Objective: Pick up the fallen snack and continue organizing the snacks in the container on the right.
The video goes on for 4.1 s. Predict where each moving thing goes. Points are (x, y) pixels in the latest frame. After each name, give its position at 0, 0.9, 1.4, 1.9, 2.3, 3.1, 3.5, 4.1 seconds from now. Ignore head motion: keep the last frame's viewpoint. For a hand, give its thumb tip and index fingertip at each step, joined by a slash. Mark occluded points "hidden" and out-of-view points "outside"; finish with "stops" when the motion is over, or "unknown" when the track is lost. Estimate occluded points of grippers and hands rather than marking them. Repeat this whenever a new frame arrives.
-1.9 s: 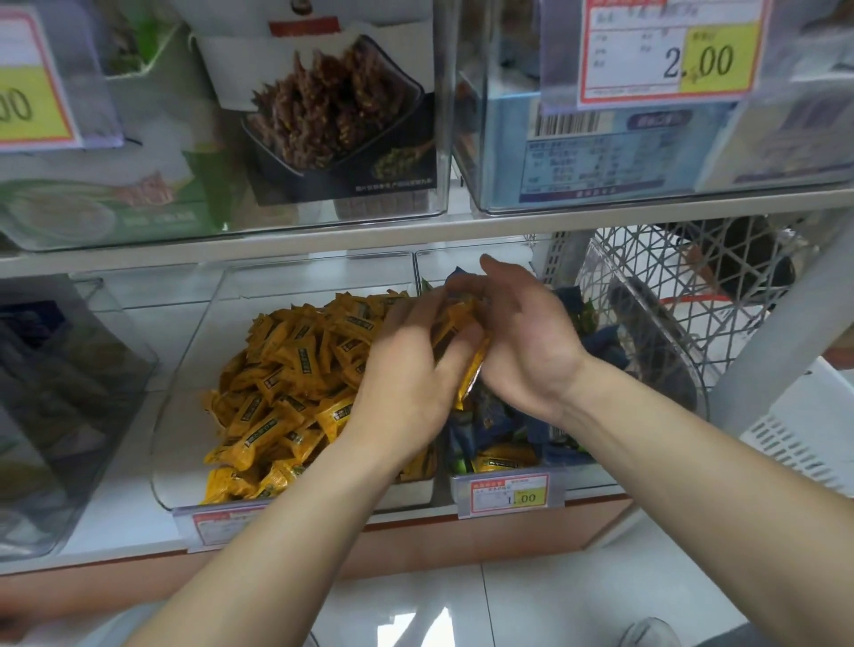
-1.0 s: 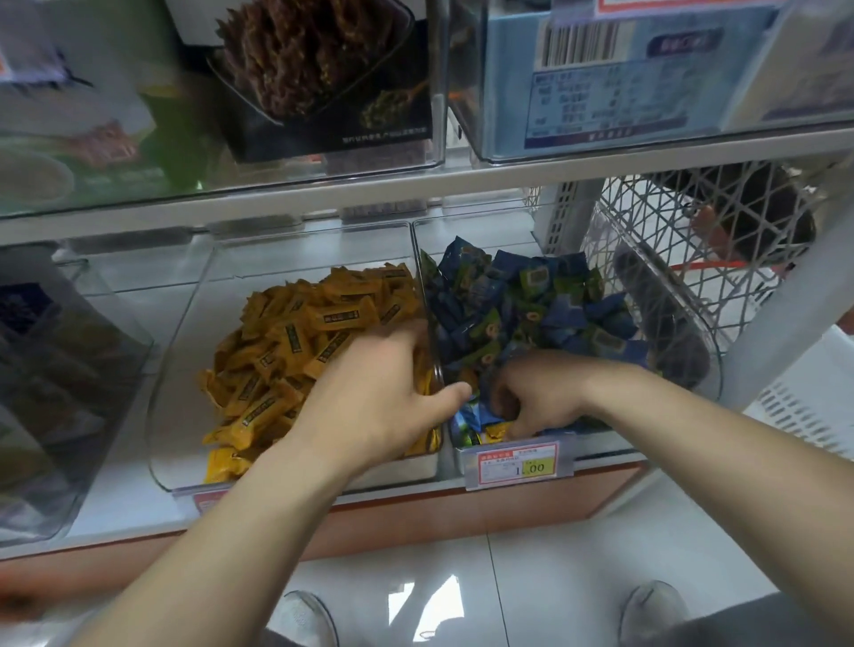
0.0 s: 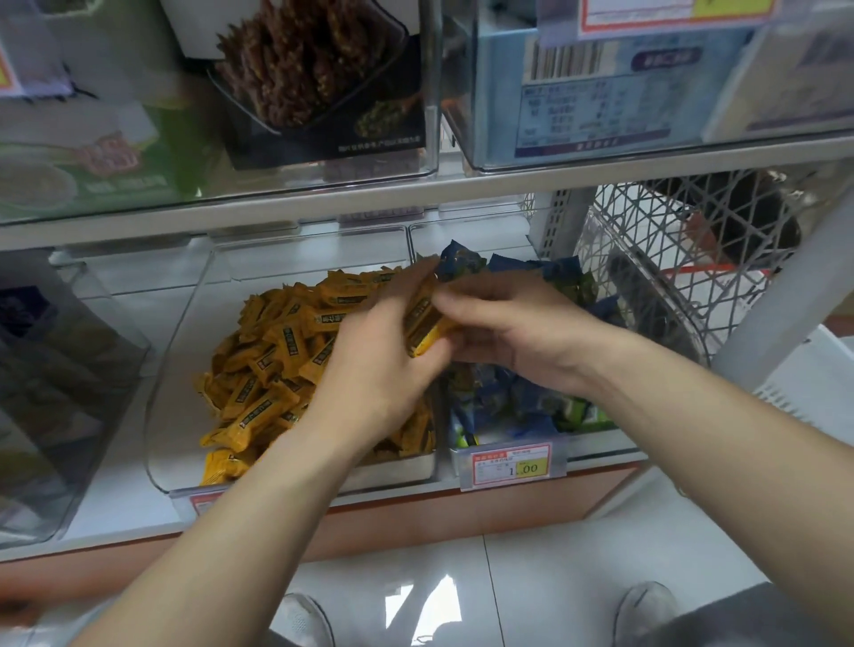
yellow snack packet: hidden (465, 374) (360, 323) hidden hidden hidden hidden hidden
yellow snack packet: hidden hidden hidden (469, 439) (468, 429) (466, 406) (479, 432) (476, 369)
left hand: (455, 334)/(432, 253) (447, 353)/(430, 312) (383, 323)/(379, 296) (306, 302)/(300, 294) (443, 383)/(419, 315) (439, 378)/(420, 316) (444, 366)/(419, 315) (443, 349)/(422, 298)
right hand: (432, 306)/(421, 309) (468, 354)/(464, 358) (443, 367)/(439, 378) (466, 441)/(452, 438) (477, 435)/(475, 442) (460, 397)/(470, 392) (468, 424)/(448, 403) (475, 376)/(473, 362)

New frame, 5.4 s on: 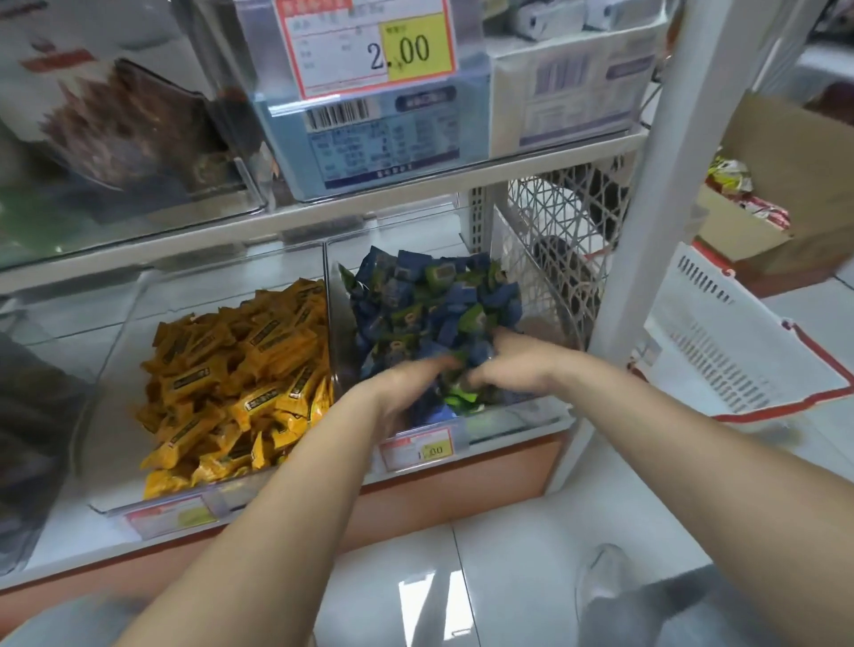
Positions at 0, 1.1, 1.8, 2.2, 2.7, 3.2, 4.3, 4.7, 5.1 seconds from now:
handful of yellow snack packets: hidden hidden (458, 378) (473, 372) (474, 369) (465, 370) (433, 382) (444, 387) (437, 368)
left hand: (461, 360)/(455, 378) (430, 345)/(434, 313) (437, 371)/(426, 381) (483, 385)/(471, 360) (480, 393)/(479, 353) (480, 395)/(473, 348) (445, 349)/(440, 336) (470, 404)/(455, 364) (462, 385)/(448, 343)
right hand: (461, 383)/(466, 371) (479, 384)/(495, 383) (487, 366)/(480, 368) (500, 379)/(499, 367) (494, 384)/(508, 339) (482, 380)/(479, 358) (484, 331)/(471, 297) (474, 372)/(442, 363) (448, 337)/(446, 339)

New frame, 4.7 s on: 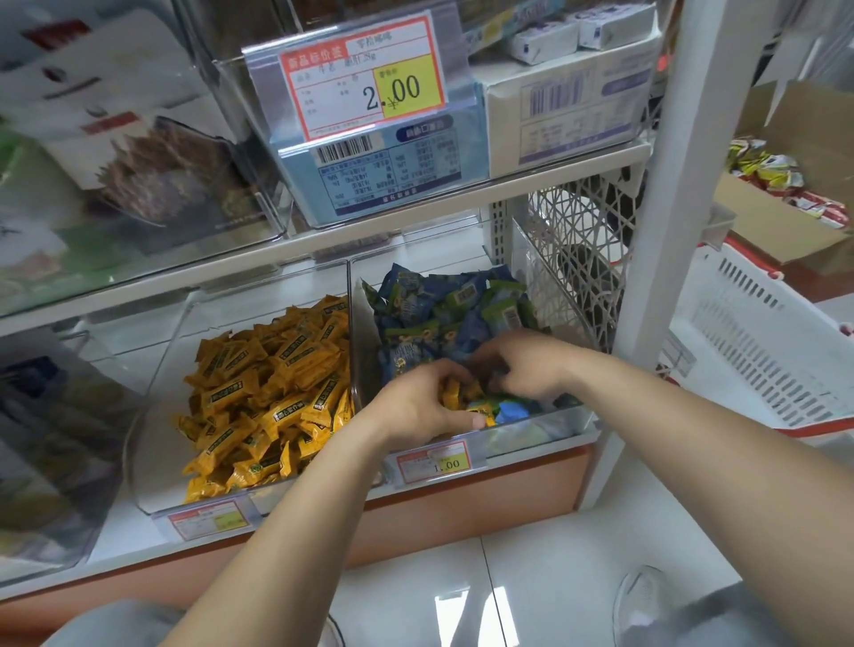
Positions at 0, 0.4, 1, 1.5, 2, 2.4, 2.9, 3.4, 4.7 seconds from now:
handful of yellow snack packets: (462, 399) (455, 379) (319, 323) hidden hidden hidden hidden hidden hidden
yellow snack packet: hidden hidden hidden hidden hidden (452, 392) (467, 381) (366, 335) hidden
left hand: (488, 416)/(473, 376) (479, 397)/(465, 355) (325, 313)/(311, 285) (259, 330)/(261, 320) (275, 383)/(270, 341) (329, 367)/(320, 328) (376, 380)/(358, 328) (382, 344)/(379, 309) (456, 397)/(469, 382)
right hand: (493, 384)/(462, 375) (466, 349)/(464, 351) (344, 296)/(345, 306) (288, 362)/(297, 311) (296, 366)/(296, 327) (387, 316)/(389, 316) (463, 391)/(452, 389) (405, 329)/(402, 327) (446, 359)/(435, 353)

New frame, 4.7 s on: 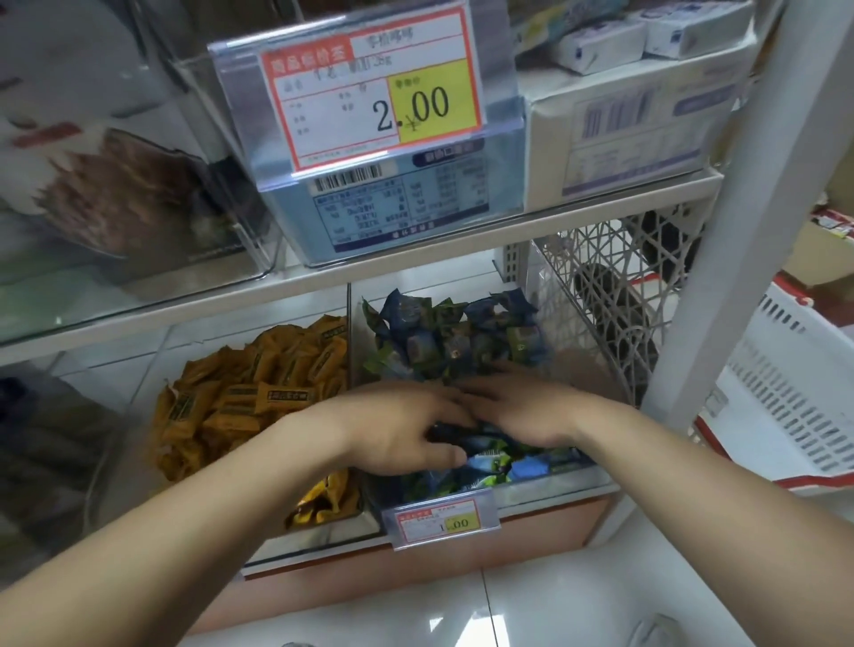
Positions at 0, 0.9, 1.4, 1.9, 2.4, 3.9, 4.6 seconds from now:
heap of blue and green snack packets: (460, 374) (474, 399) (473, 395) (471, 390) (463, 387) (452, 380) (464, 394)
left hand: (467, 447)/(480, 425) (483, 354)/(467, 337) (477, 326)/(484, 348) (462, 310)/(471, 333) (454, 331)/(445, 369) (360, 407)/(349, 359) (361, 403)/(349, 351)
right hand: (455, 397)/(442, 385) (490, 359)/(530, 344) (492, 342)/(483, 360) (485, 341)/(475, 323) (458, 393)/(445, 373) (388, 469)/(372, 417) (428, 385)/(427, 356)

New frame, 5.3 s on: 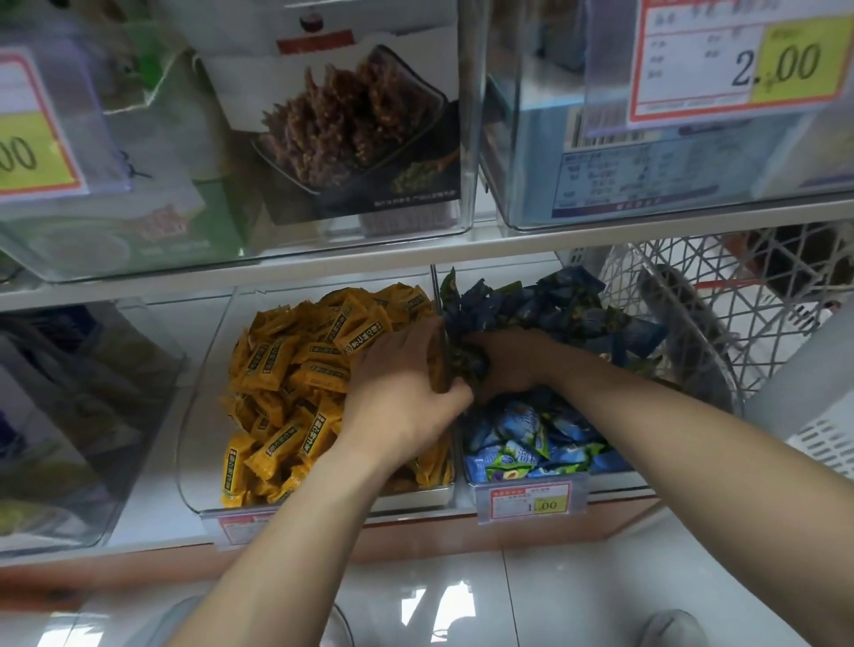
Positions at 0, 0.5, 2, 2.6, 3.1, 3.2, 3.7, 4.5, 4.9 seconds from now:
small bunch of yellow snack packets: hidden hidden hidden (430, 299) (414, 328) hidden hidden hidden hidden
heap of blue and green snack packets: (550, 374) (552, 378) (543, 377) (548, 391) (540, 383) (541, 382) (554, 386) (554, 402) (567, 381)
left hand: (466, 378)/(445, 319) (471, 377)/(452, 327) (402, 313)/(402, 290) (438, 304)/(419, 279) (445, 335)/(413, 294) (472, 368)/(439, 316) (466, 367)/(440, 328) (478, 342)/(472, 291) (442, 345)/(427, 327)
right hand: (464, 405)/(459, 347) (481, 377)/(465, 354) (478, 359)/(464, 352) (448, 308)/(454, 301) (461, 353)/(450, 297) (463, 362)/(450, 297) (498, 359)/(519, 330) (478, 314)/(480, 303) (577, 358)/(595, 311)

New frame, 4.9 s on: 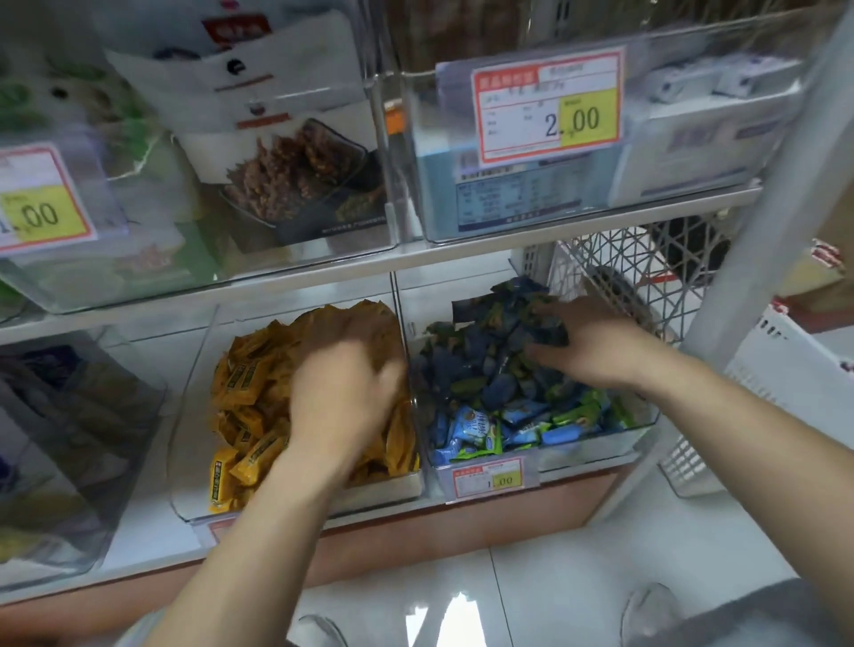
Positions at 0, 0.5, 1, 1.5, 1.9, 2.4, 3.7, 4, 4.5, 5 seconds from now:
small bunch of yellow snack packets: hidden hidden hidden hidden (493, 328) (512, 363) (508, 321) (477, 341) hidden hidden
heap of blue and green snack packets: (514, 371) (519, 364) (518, 360) (529, 363) (522, 367) (526, 369) (555, 376) (555, 376) (555, 376) (528, 359)
left hand: (398, 347)/(385, 334) (503, 341)/(430, 354) (479, 309)/(506, 329) (454, 320)/(475, 330) (468, 356)/(472, 366) (502, 360)/(494, 351) (483, 300)/(495, 304) (500, 337)/(483, 311) (423, 325)/(408, 285) (499, 345)/(479, 339)
right hand: (520, 350)/(536, 309) (507, 347)/(513, 348) (517, 301)/(503, 326) (531, 294)/(520, 302) (511, 364)/(527, 369) (524, 377)/(512, 372) (526, 308)/(515, 301) (496, 328)/(491, 315) (510, 350)/(512, 350) (504, 347)/(502, 366)

